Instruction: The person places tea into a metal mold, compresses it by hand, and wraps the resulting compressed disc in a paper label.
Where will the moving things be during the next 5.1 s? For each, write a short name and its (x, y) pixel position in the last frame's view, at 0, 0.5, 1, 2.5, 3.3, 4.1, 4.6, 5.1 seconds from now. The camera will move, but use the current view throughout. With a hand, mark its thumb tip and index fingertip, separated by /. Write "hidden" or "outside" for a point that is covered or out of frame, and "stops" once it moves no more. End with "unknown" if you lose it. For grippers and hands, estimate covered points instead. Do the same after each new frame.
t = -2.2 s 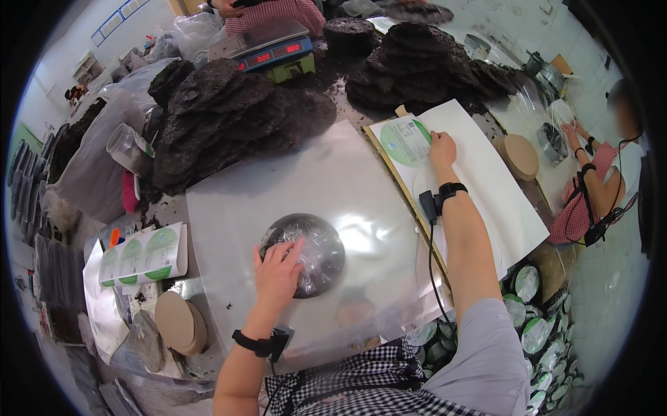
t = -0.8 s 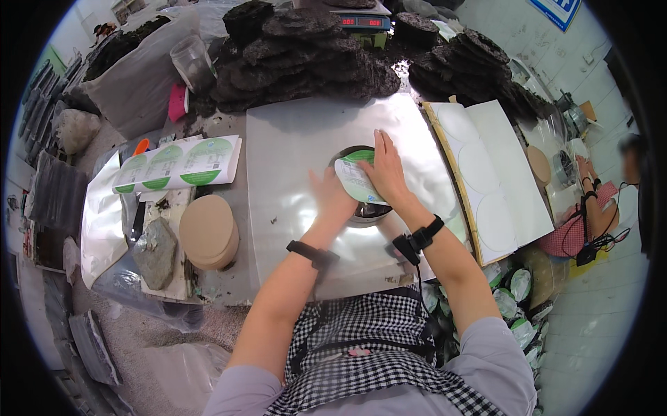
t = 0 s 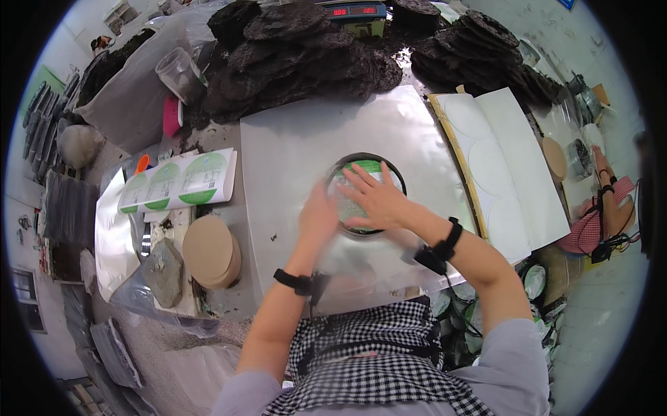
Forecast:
metal ring mold: (366, 194) (351, 198) (271, 129) (401, 264) (344, 315) (352, 201) stops
plastic-wrapped tea disc: (366, 194) (367, 219) (384, 208) hidden hidden hidden hidden hidden
round green and white label: (366, 192) (367, 217) (384, 206) hidden hidden hidden hidden hidden
dark tea disc: hidden hidden hidden hidden hidden hidden (275, 17) (267, 28)
clear plastic sheet: hidden hidden hidden (347, 203) (355, 192) stops
left hand: (332, 197)/(321, 178) (297, 205)/(293, 176) (368, 235)/(368, 234) (313, 267)/(309, 269) (322, 235)/(316, 232) (307, 310)/(312, 302) (237, 273)/(216, 250) (223, 275)/(218, 263)
right hand: (348, 221)/(340, 187) (354, 222)/(337, 199) (364, 195)/(371, 170) (431, 318)/(430, 301) (376, 343)/(377, 334) (411, 286)/(412, 251) (325, 42)/(320, 12) (282, 25)/(276, 11)

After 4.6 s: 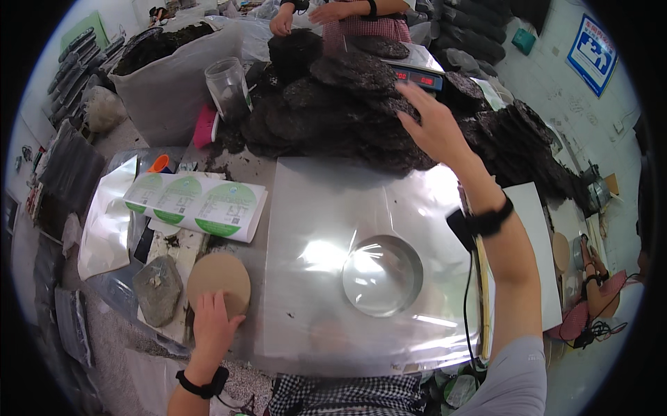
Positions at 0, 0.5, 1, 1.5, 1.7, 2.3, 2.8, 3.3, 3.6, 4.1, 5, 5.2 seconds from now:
dark tea disc: (354, 73) (332, 77) (446, 154) (386, 277) (385, 277) (371, 260) (381, 276) (376, 269) (370, 271) (369, 271) (369, 273) (375, 274)
brown cardboard disc: (219, 284) (215, 285) (378, 273) hidden hidden hidden hidden hidden hidden hidden hidden hidden
clear plastic sheet: (370, 265) (370, 265) (370, 265) (370, 265) (370, 265) (370, 265) (370, 266) (364, 227) (358, 241) (351, 240) (359, 256) (362, 266)
left hand: (240, 320)/(224, 292) (226, 319)/(224, 306) (355, 305)/(373, 287) (340, 284)/(346, 263) (360, 297)/(366, 254) (321, 290)/(311, 255) (334, 323)/(320, 287) (367, 265)/(366, 232) (367, 266)/(361, 239) (361, 282)/(358, 252) (365, 279)/(369, 262) (369, 281)/(373, 265)
right hand: (397, 118)/(400, 84) (347, 78)/(345, 60) (483, 171)/(478, 143) (400, 314)/(385, 295) (401, 308)/(399, 270) (379, 293)/(385, 251) (351, 413)/(353, 389) (368, 272)/(369, 265) (401, 291)/(397, 270) (378, 262)/(370, 249) (380, 285)/(372, 275) (474, 276)/(474, 257)

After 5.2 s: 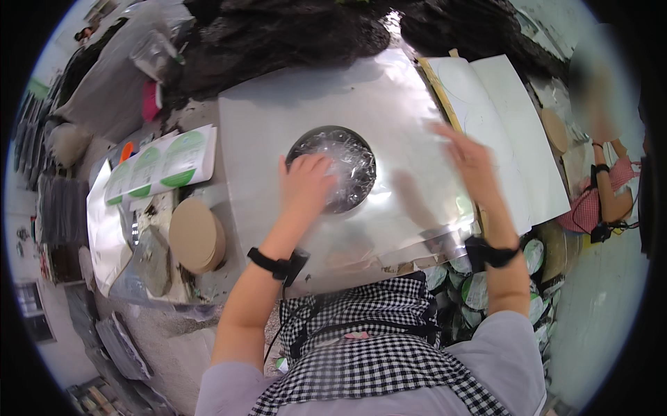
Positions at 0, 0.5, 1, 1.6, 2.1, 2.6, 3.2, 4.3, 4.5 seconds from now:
dark tea disc: (331, 170) (324, 174) (322, 166) (319, 169) (328, 170) (325, 171) (328, 174) (385, 231) hidden
round green and white label: hidden (500, 199) (489, 189) (373, 192) (326, 158) (328, 161) (333, 173) (387, 226) hidden
clear plastic sheet: (333, 170) (328, 173) (323, 164) (321, 158) hidden hidden hidden hidden hidden
white label backing sheet: (474, 135) (528, 125) (478, 140) stops
left hand: (330, 179)/(328, 162) (319, 183)/(319, 165) (316, 175)/(315, 157) (326, 178)/(320, 164) (326, 180)/(320, 166) (297, 185)/(283, 154) (295, 181)/(286, 167) (327, 229)/(320, 234) (291, 281)/(287, 266)
right hand: (443, 148)/(435, 125) (561, 186)/(557, 179) (515, 178)/(513, 186) (378, 156)/(404, 150) (316, 157)/(314, 122) (310, 173)/(303, 147) (323, 211)/(309, 169) (360, 209)/(353, 188) (456, 269)/(443, 257)

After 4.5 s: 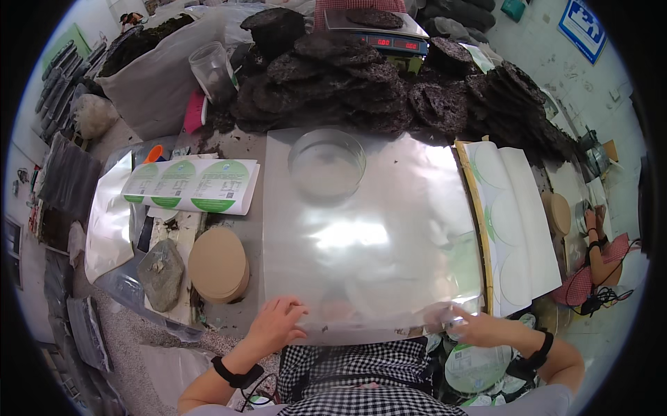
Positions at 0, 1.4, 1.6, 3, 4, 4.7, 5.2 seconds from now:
dark tea disc: hidden (334, 52) (334, 52) (362, 133) (373, 243) (371, 226) (379, 236)
brown cardboard disc: (218, 262) (218, 262) (218, 262) (372, 233) hidden hidden hidden
clear plastic sheet: (365, 239) (370, 241) (370, 235) (369, 240) (369, 240) (369, 240) (377, 227)
left hand: (306, 329)/(307, 315) (307, 327)/(309, 324) (295, 353)/(294, 326) (355, 266)/(370, 250) (350, 268)/(349, 219) (257, 298)/(264, 268) (366, 240)/(361, 220)
right hand: (460, 337)/(449, 326) (399, 338)/(403, 304) (448, 329)/(444, 300) (414, 167)/(396, 142) (392, 274)/(388, 226) (385, 249)/(382, 223) (402, 315)/(427, 284)

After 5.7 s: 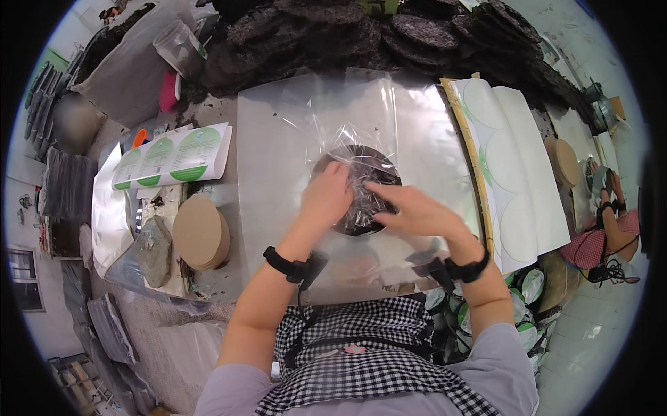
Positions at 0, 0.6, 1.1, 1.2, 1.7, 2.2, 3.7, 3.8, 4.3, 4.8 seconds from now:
metal ring mold: (355, 191) (355, 191) (355, 191) (355, 191) (355, 191) (355, 191) (355, 191) (355, 191) (355, 191) (369, 197)
dark tea disc: (355, 189) (356, 190) (360, 190) (362, 189) (359, 191) (357, 197) (362, 192) (363, 189) (360, 195) (369, 197)
round green and white label: hidden hidden hidden hidden hidden (499, 168) (364, 177) (371, 178) (361, 191) (367, 192)
clear plastic sheet: (352, 161) (347, 179) (360, 181) (361, 182) (358, 189) (352, 199) hidden hidden hidden hidden
white label backing sheet: (494, 172) (494, 172) (494, 172) (494, 172) (494, 172) (541, 154) (500, 166) stops
left hand: (346, 192)/(346, 166) (332, 200)/(323, 175) (350, 192)/(351, 172) (354, 193)/(359, 172) (356, 199)/(361, 178) (351, 206)/(354, 184) (355, 199)/(357, 183) (353, 199)/(354, 185) (327, 193)/(313, 171) (331, 198)/(327, 169)
right hand: (379, 211)/(375, 195) (365, 181)/(354, 172) (375, 204)/(358, 186) (376, 203)/(357, 188) (390, 248)/(375, 234) (575, 213)/(576, 206) (363, 163)/(370, 136) (356, 195)/(345, 167) (335, 215)/(328, 180) (346, 231)/(338, 189)

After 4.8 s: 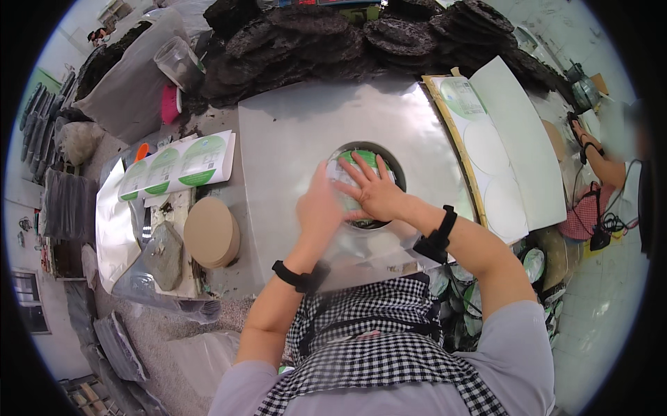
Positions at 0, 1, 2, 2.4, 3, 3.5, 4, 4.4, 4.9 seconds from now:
dark tea disc: hidden hidden hidden (313, 22) (301, 18) (369, 72) (358, 179) (355, 172) (354, 170)
brown cardboard disc: hidden (209, 230) (209, 230) (209, 230) (208, 225) (325, 181) hidden hidden hidden
left hand: (331, 187)/(325, 162) (308, 275)/(304, 262) (302, 257)/(307, 251) (309, 307)/(313, 288) (234, 262)/(217, 240) (308, 219)/(319, 202) (303, 181)/(289, 153) (339, 197)/(334, 158) (319, 187)/(299, 143)
right hand: (347, 219)/(337, 181) (437, 246)/(421, 230) (361, 226)/(360, 203) (428, 283)/(420, 249) (342, 33)/(326, 14) (426, 103)/(405, 74) (399, 201)/(377, 181) (373, 202)/(369, 161) (369, 192)/(369, 171)

